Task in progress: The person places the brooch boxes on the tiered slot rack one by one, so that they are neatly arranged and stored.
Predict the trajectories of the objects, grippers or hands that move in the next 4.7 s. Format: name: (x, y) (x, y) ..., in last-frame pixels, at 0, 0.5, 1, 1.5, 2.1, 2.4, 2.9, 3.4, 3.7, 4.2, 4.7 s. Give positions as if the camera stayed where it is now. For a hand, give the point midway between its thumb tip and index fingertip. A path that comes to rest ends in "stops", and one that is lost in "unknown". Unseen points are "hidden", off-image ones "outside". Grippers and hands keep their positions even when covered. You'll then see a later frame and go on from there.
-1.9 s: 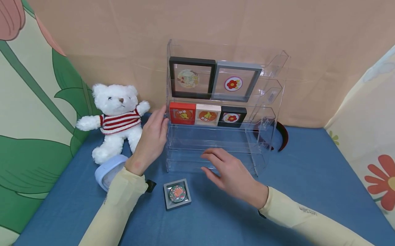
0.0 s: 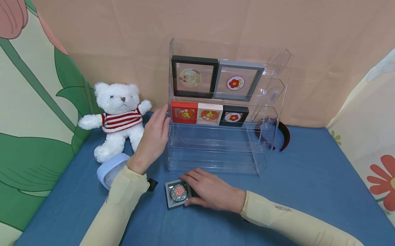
small gray brooch box: (178, 193) (179, 194) (179, 196) (181, 197) (183, 199) (184, 200) (186, 198) (210, 168) (232, 142) (265, 110) (273, 102)
right hand: (179, 191) (179, 193) (179, 195) (181, 196) (186, 194) (188, 195) (193, 193) (219, 167) (245, 144) (280, 112) (286, 102)

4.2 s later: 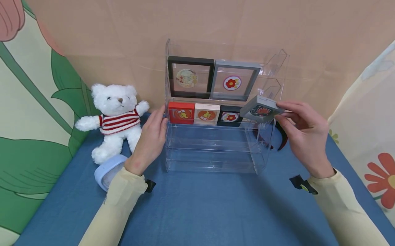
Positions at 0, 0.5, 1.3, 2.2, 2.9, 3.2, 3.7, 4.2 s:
small gray brooch box: (261, 110) (269, 101) (265, 105) (259, 111) (258, 114) (258, 114) (259, 115) hidden
right hand: (276, 112) (282, 102) (277, 103) (267, 107) stops

